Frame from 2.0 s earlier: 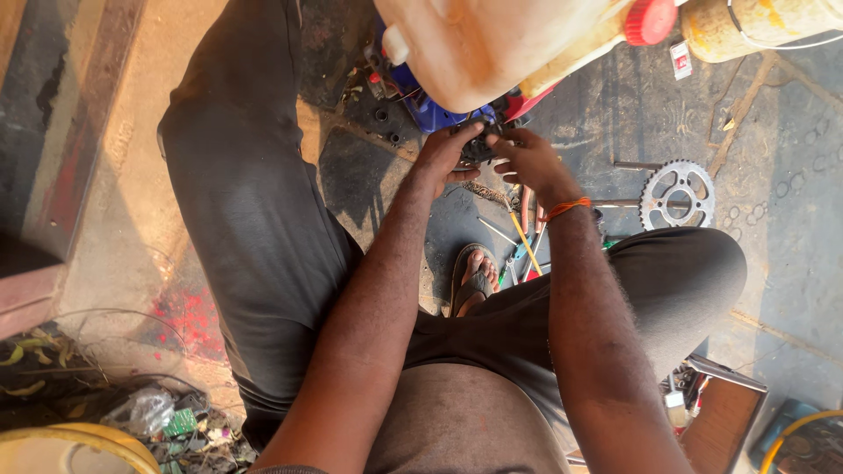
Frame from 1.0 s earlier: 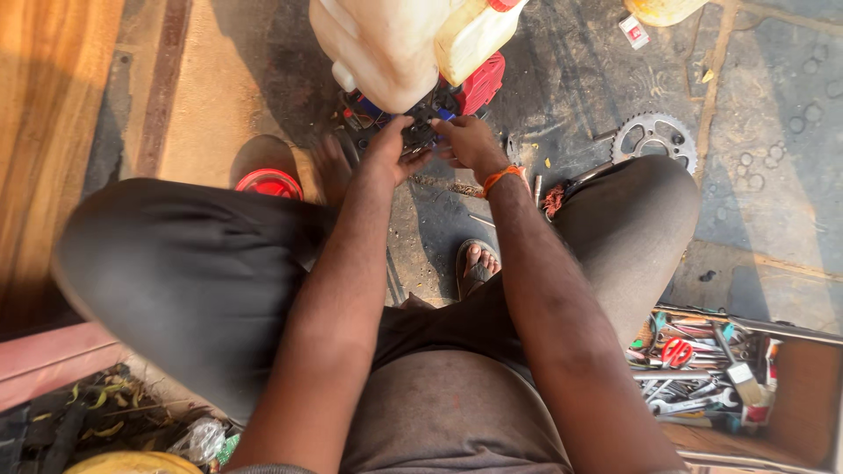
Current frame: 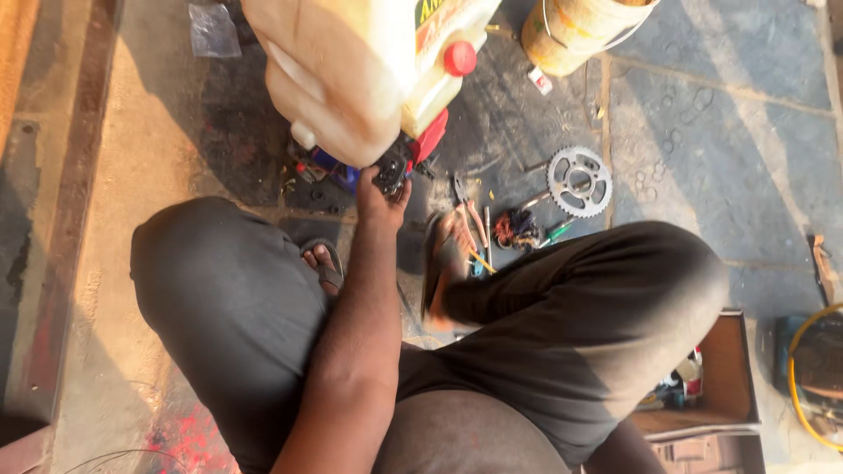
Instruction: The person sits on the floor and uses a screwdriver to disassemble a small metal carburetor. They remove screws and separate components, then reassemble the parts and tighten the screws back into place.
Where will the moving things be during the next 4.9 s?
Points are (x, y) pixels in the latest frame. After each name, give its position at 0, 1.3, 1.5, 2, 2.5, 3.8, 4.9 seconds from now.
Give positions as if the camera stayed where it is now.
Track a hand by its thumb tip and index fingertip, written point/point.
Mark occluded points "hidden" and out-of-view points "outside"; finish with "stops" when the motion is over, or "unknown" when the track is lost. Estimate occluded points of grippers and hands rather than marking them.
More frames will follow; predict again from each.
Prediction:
small black metal carburetor with red lever: (390, 175) (394, 187) (399, 190) (391, 204) (378, 215) (383, 198) (389, 198)
thin black throttle cable: hidden hidden hidden hidden (390, 191) (408, 175) (420, 173)
left hand: (374, 159)/(385, 157) (382, 179)/(387, 174) (385, 183)/(388, 179) (381, 181)/(363, 182) (367, 183)/(370, 191) (358, 171)/(391, 176) (357, 164)/(398, 177)
right hand: (562, 323)/(547, 324) (391, 192)/(397, 179) (396, 196)/(407, 175) (383, 217)/(394, 189) (394, 208)/(402, 187) (411, 203)/(408, 203) (411, 214)/(414, 210)

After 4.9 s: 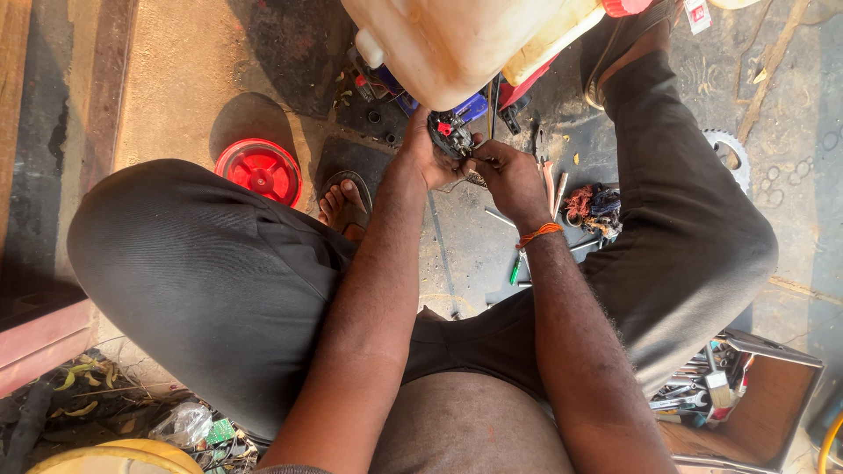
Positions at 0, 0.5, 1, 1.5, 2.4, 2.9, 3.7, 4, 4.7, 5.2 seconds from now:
small black metal carburetor with red lever: (450, 136) (452, 136) (457, 135) (461, 135) (456, 138) (422, 130) (439, 140) (452, 140) (465, 132) (463, 135)
thin black throttle cable: (494, 116) (494, 115) (495, 111) (496, 117) (466, 128) (452, 134) (471, 119) (479, 113) (491, 111) (488, 117)
left hand: (424, 87)/(467, 112) (436, 85)/(467, 126) (441, 87)/(471, 124) (440, 81)/(474, 122) (429, 83)/(477, 113) (410, 92)/(439, 107) (421, 97)/(458, 115) (438, 93)/(472, 116) (440, 80)/(482, 112) (439, 82)/(483, 114)
right hand: (470, 164)/(474, 159) (468, 161)/(474, 156) (471, 160)/(478, 153) (473, 157)/(482, 155) (483, 150)/(482, 136) (458, 149)/(460, 145) (444, 163)/(442, 144) (493, 133)/(489, 124) (503, 147)/(499, 139) (481, 146)/(475, 144)

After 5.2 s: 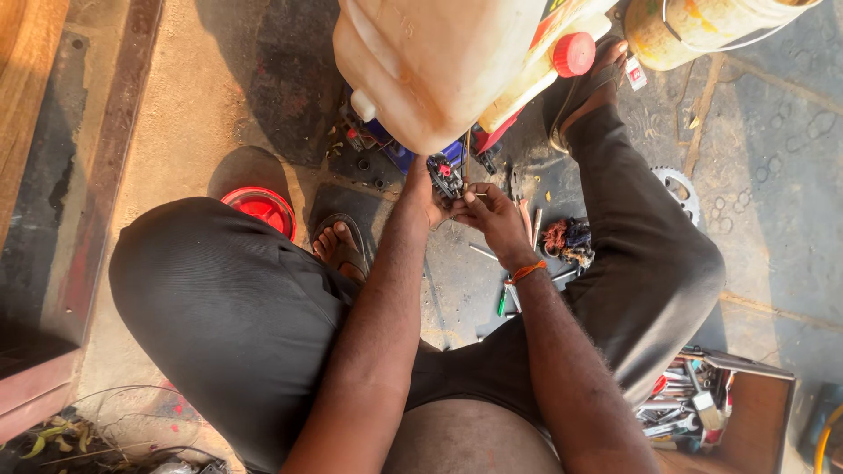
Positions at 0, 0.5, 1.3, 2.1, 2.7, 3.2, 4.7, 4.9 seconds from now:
small black metal carburetor with red lever: (445, 178) (440, 178) (438, 181) (442, 183) (434, 184) (398, 172) (440, 180) (452, 178)
thin black throttle cable: (468, 161) (464, 158) (466, 164) (471, 165) (447, 163) (427, 161) hidden hidden
left hand: (421, 132)/(462, 159) (415, 131)/(460, 159) (415, 138)/(452, 166) (415, 139)/(449, 166) (412, 137)/(451, 159) (391, 139)/(416, 151) (436, 136)/(444, 153) (445, 141)/(439, 145)
right hand: (463, 186)/(457, 185) (461, 193)/(450, 192) (459, 210)/(456, 206) (462, 209)/(460, 207) (459, 205)/(442, 197) (417, 198)/(415, 193) (428, 201)/(462, 160) (428, 183)/(457, 158)

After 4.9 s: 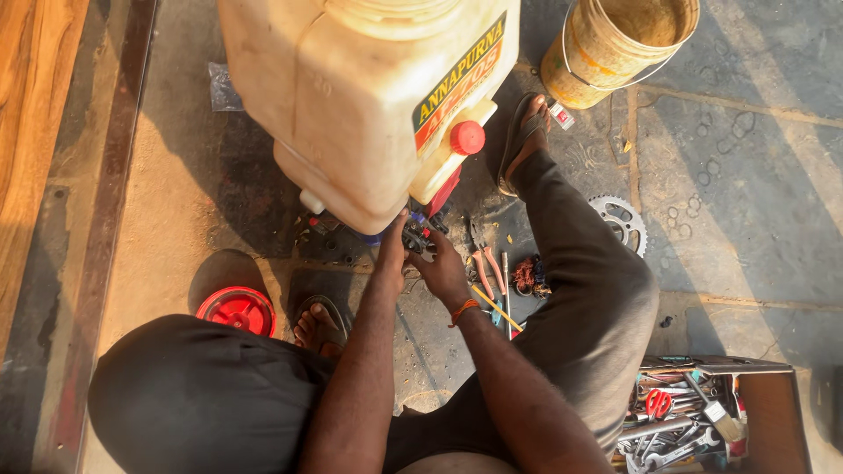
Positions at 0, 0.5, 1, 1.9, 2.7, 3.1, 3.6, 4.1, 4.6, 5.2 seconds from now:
small black metal carburetor with red lever: (419, 237) (419, 229) (409, 235) (405, 237) (404, 242) (406, 242) (412, 228) (411, 230) (404, 228) (400, 221)
left hand: (405, 206)/(404, 208) (399, 213)/(400, 212) (384, 215)/(390, 216) (379, 217)/(388, 218) (378, 219)/(387, 220) (379, 217)/(391, 219) (391, 209)/(404, 207) (386, 205)/(400, 206) (379, 206)/(398, 210) (381, 216)/(392, 227)
right hand: (395, 248)/(419, 219) (408, 235)/(435, 205) (401, 240)/(412, 211) (395, 232)/(413, 213) (393, 234)/(408, 211) (394, 232)/(413, 215) (390, 231)/(423, 211) (400, 220)/(418, 223) (398, 288)/(427, 274) (411, 461)/(414, 409)

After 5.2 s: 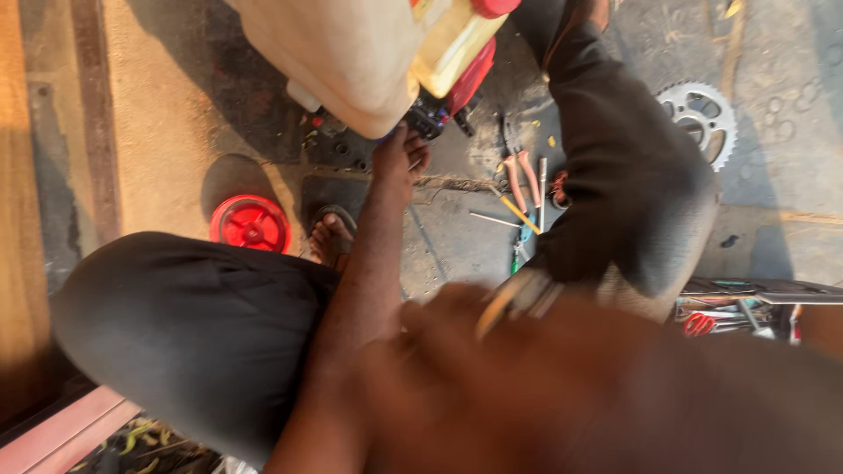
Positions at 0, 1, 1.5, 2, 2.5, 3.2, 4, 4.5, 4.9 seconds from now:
left hand: (403, 116)/(415, 129) (405, 108)/(412, 115) (408, 117)/(414, 123) (398, 112)/(411, 118) (404, 114)/(403, 116) (407, 113)/(411, 125) (404, 113)/(405, 112) (408, 116)/(418, 130) (404, 113)/(420, 130)
right hand: (398, 421)/(405, 361) (416, 110)/(420, 120) (413, 109)/(414, 114) (409, 109)/(436, 113) (410, 108)/(430, 115) (408, 107)/(441, 115) (408, 106)/(437, 114) (413, 108)/(422, 115) (411, 105)/(429, 119)

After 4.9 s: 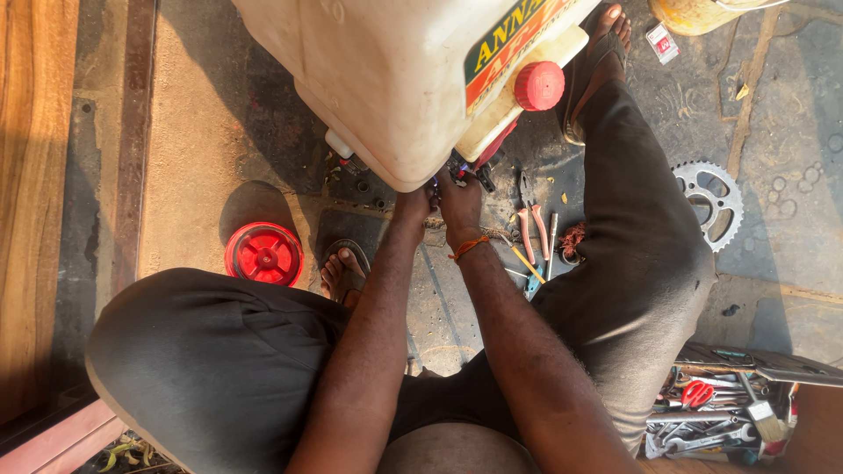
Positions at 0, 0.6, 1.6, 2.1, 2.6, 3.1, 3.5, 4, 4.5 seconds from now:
left hand: (423, 156)/(437, 173) (431, 163)/(442, 167) (434, 176)/(447, 182) stops

